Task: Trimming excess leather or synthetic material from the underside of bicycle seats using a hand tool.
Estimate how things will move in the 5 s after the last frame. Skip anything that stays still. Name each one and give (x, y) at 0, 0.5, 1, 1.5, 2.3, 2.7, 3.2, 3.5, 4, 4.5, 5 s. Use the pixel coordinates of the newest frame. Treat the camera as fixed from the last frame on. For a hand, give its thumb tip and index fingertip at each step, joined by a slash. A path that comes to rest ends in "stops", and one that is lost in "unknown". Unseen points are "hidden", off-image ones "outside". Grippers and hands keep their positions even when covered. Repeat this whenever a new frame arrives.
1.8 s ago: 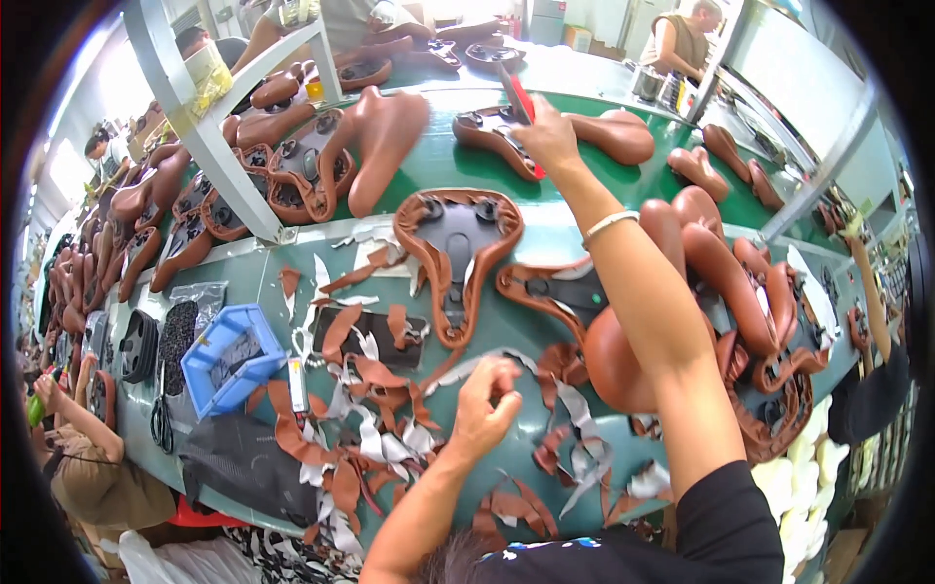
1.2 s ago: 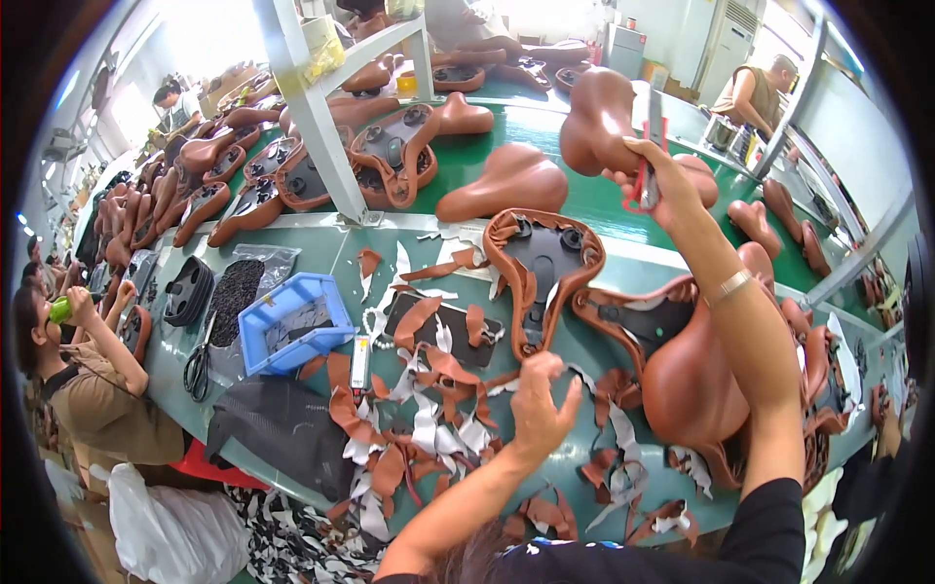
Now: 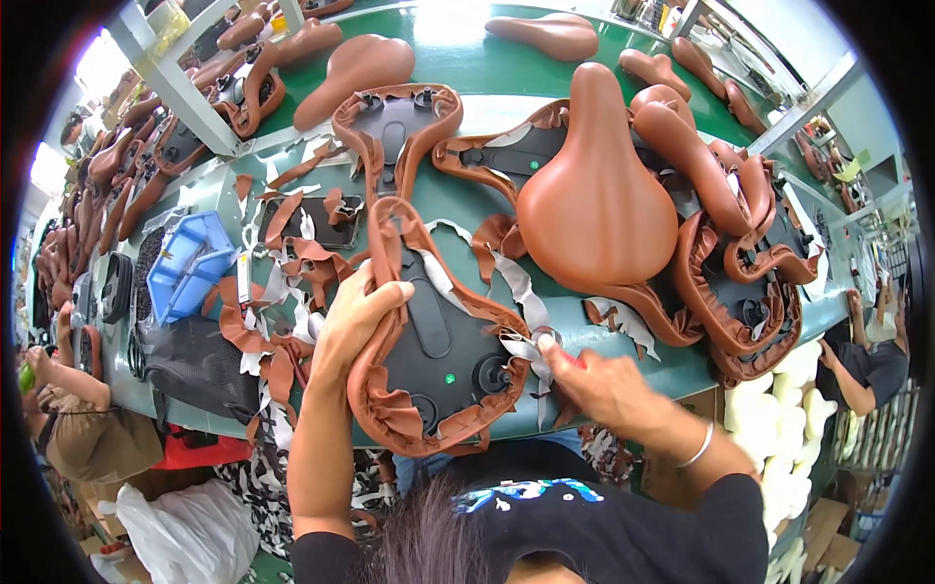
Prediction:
red utility knife: (544, 347) (480, 323) (567, 324) (522, 345) (513, 294) (571, 352) (556, 310) (556, 383) (622, 296) (503, 6) (516, 41)
brown bicycle seat: (431, 343) (432, 378) (437, 385) (430, 369) (478, 356) (489, 393) (457, 346) (461, 347) (419, 350) (298, 69) (291, 76)
brown bicycle seat: (549, 35) (549, 35) (549, 35) (549, 35) (549, 35) (549, 35) (549, 35) (549, 35) (549, 35) (549, 35) (480, 30)
brown and white leather strip: hidden hidden (460, 338) (424, 334) (430, 315) hidden hidden hidden hidden hidden hidden
left hand: (406, 291)/(400, 291) (372, 355)/(368, 346) (480, 339)/(465, 345) (438, 316)/(429, 353) (364, 304)/(387, 281) (257, 375)/(281, 382) (434, 379)/(401, 334) (472, 406)/(400, 354) (368, 415)/(353, 371) (454, 323)/(473, 288) (470, 247)/(461, 253)
right hand: (569, 386)/(541, 340) (511, 352)/(501, 293) (551, 365)/(553, 296) (552, 392)/(534, 347) (564, 312)/(521, 293) (600, 378)/(566, 344) (580, 344)/(564, 300) (555, 424)/(566, 376) (620, 321)/(645, 278) (476, 45)/(495, 26) (492, 32)/(507, 30)

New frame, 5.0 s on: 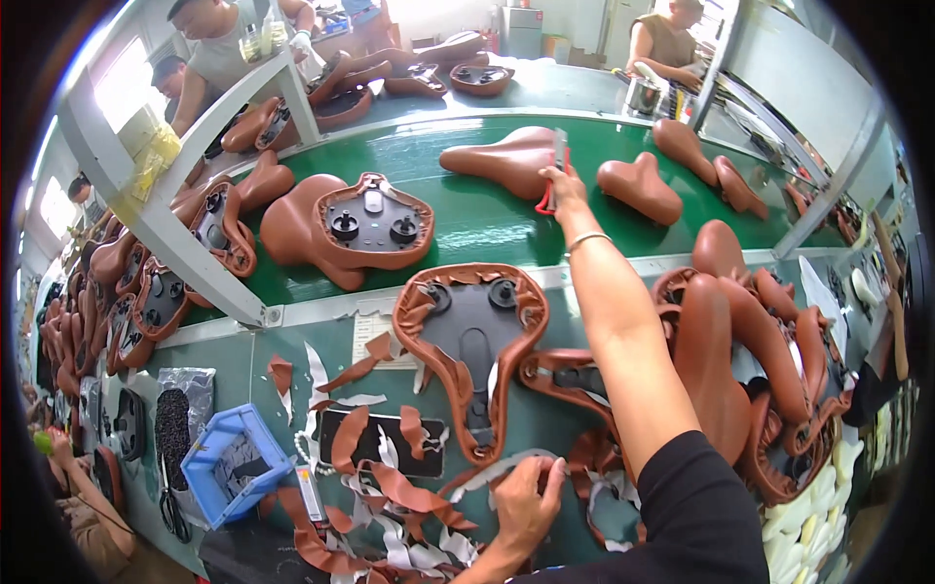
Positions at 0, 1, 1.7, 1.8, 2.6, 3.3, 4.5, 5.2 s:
red utility knife: (555, 178) (604, 583) (724, 473) (718, 473) (630, 535) (645, 535) (615, 560) (598, 531)
brown bicycle seat: (511, 161) (531, 560) (341, 255) stops
brown bicycle seat: (710, 372) (710, 372) (710, 372) (682, 410) (527, 582) outside outside outside
brown and white leather strip: hidden hidden hidden hidden hidden hidden outside (558, 569)
left hand: (556, 463)/(545, 467) (454, 522)/(473, 487) (616, 425)/(580, 372) (638, 425)/(598, 368) (481, 552)/(469, 520) outside (484, 577)/(503, 583) (520, 583)/(545, 556)
right hand: (531, 170)/(543, 163) (628, 576)/(615, 571) (702, 488)/(715, 465) (704, 485)/(718, 459) (642, 550)/(641, 529) (622, 564)/(653, 513) (632, 579)/(633, 551) (644, 524)/(615, 516)

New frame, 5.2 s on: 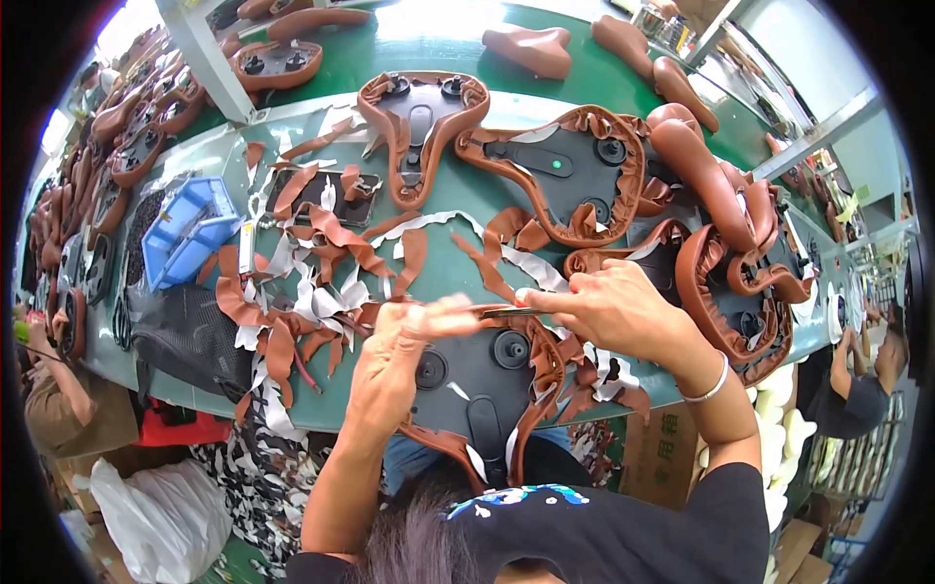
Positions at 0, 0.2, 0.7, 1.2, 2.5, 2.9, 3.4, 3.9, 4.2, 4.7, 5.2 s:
red utility knife: (511, 311) (553, 343) (542, 351) (579, 411) (658, 182) (509, 53) (530, 13) (559, 357) (573, 322) (549, 381) (594, 257)
brown bicycle seat: (479, 387) (469, 394) (460, 399) (457, 372) (344, 197) (295, 59) stops
brown bicycle seat: (529, 50) (529, 50) (529, 50) (529, 50) (529, 50) (483, 26) outside (475, 326) (457, 328) (449, 346) (448, 375)
brown and white leather strip: (453, 315) (390, 314) hidden hidden hidden hidden hidden hidden hidden hidden hidden
left hand: (402, 304)/(444, 307) (259, 281)/(298, 340) (505, 283)/(501, 305) (347, 272)/(335, 266) (289, 228)/(320, 215) (501, 242)/(493, 251) (430, 214)/(437, 216) (430, 288)/(421, 259) (421, 293)/(423, 273) (406, 322)/(407, 298) (386, 379)/(334, 341)
right hand: (564, 319)/(530, 293) (584, 373)/(560, 336) (584, 389)/(573, 349) (557, 438)/(565, 401) (589, 195)/(608, 179) (490, 38)/(501, 39) (495, 37)/(511, 7) (539, 387)/(548, 343) (594, 344)/(590, 298) (552, 418)/(555, 368) (569, 294)/(586, 237)

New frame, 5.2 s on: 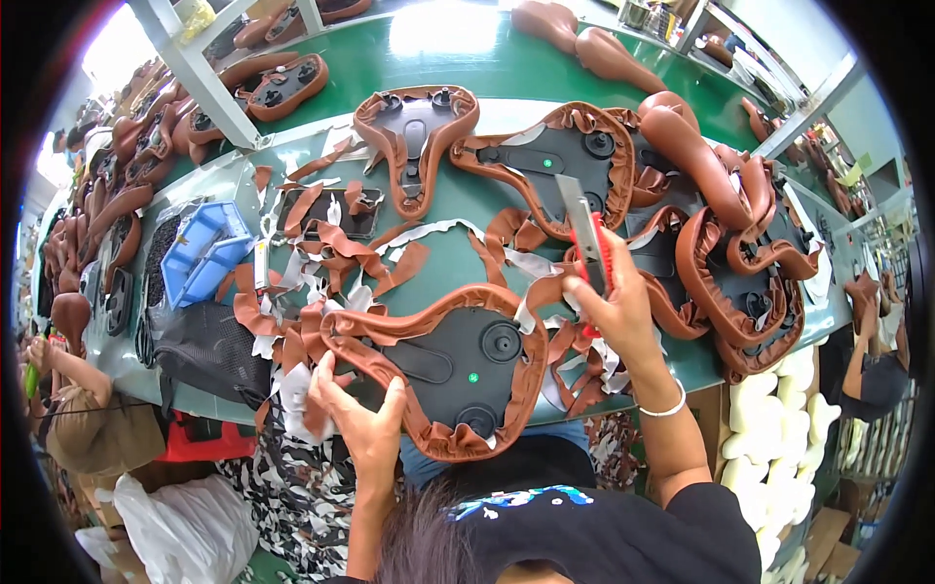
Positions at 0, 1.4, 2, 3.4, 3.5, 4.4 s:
red utility knife: (589, 248) (560, 374) (537, 278) (600, 349) (592, 341) (591, 392)
brown bicycle seat: (453, 372) (464, 369) (460, 377) (501, 389) (503, 390) (469, 340)
left hand: (396, 379)/(344, 345) (428, 312)/(416, 316) (511, 325)/(514, 301) (437, 331)/(400, 297) (449, 363)/(411, 346) (498, 408)/(437, 362)
right hand: (566, 287)/(579, 230) (570, 401)/(574, 353) (528, 323)/(538, 278) (619, 381)/(591, 341) (620, 375)/(592, 335) (575, 420)/(587, 369)

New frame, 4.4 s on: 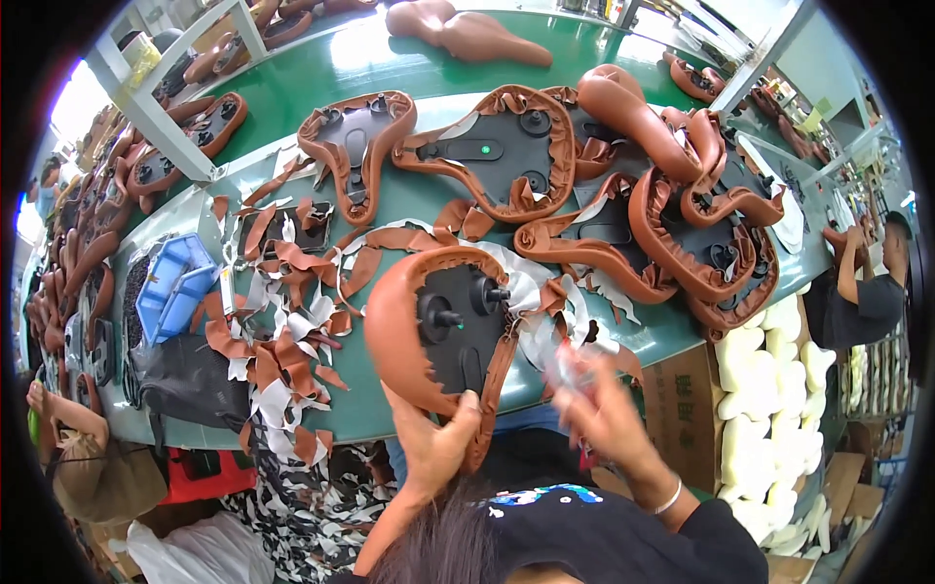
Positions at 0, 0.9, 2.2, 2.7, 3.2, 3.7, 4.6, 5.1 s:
red utility knife: (567, 372) (419, 26) (406, 12) (464, 53) (458, 55) (488, 268) (524, 307) (484, 286)
brown bicycle seat: (441, 336) (239, 103) stops
brown bicycle seat: (419, 20) (387, 8) (349, 156) (331, 151) (312, 201) (401, 350) (398, 382) (416, 382)
brown bicycle seat: (491, 39) (491, 39) (491, 39) (461, 36) (401, 56) (401, 120) stops
left hand: (473, 399)/(406, 359) (464, 214)/(463, 213) (346, 212)/(354, 199) (309, 242)/(353, 206) (225, 269)/(244, 226) (330, 314)/(347, 323) (333, 353)/(338, 337) (455, 319)/(452, 294)
right hand: (554, 402)/(561, 349) (406, 32)/(412, 26) (390, 19)/(396, 11) (457, 39)/(478, 41) (429, 52)/(441, 43) (499, 288)/(491, 261) (511, 352)/(516, 292) (493, 325)/(489, 252)

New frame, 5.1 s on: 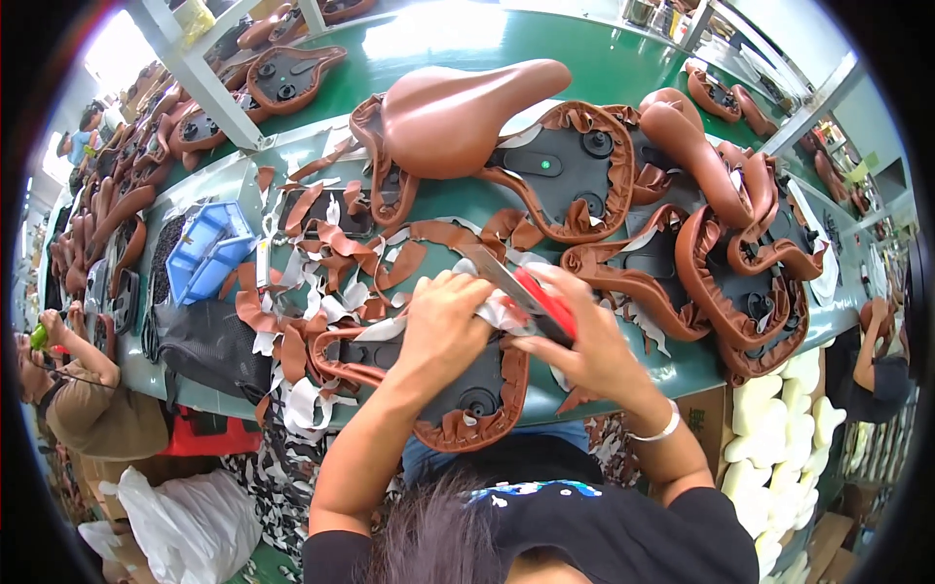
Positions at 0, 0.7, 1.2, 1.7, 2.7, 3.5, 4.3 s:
red utility knife: (529, 298) (542, 305) (534, 295) (563, 331) (563, 292) (599, 401) (592, 305)
brown bicycle seat: (446, 380) (458, 344) (490, 370) (489, 379) (475, 344) (467, 353) (467, 353)
brown bicycle seat: (459, 117) (459, 117) (459, 117) (459, 117) (459, 117) (459, 117) (454, 98)
left hand: (493, 324)/(494, 299) (473, 286)/(477, 261) (376, 306)/(433, 322) (441, 323)/(429, 311) (424, 358)/(396, 340) (456, 322)/(444, 312) (511, 117)/(514, 65)
right hand: (530, 337)/(539, 266) (564, 333)/(552, 292) (572, 303)/(537, 282) (606, 360)/(579, 317) (542, 330)/(573, 274) (601, 421)/(583, 387) (562, 328)/(577, 304)

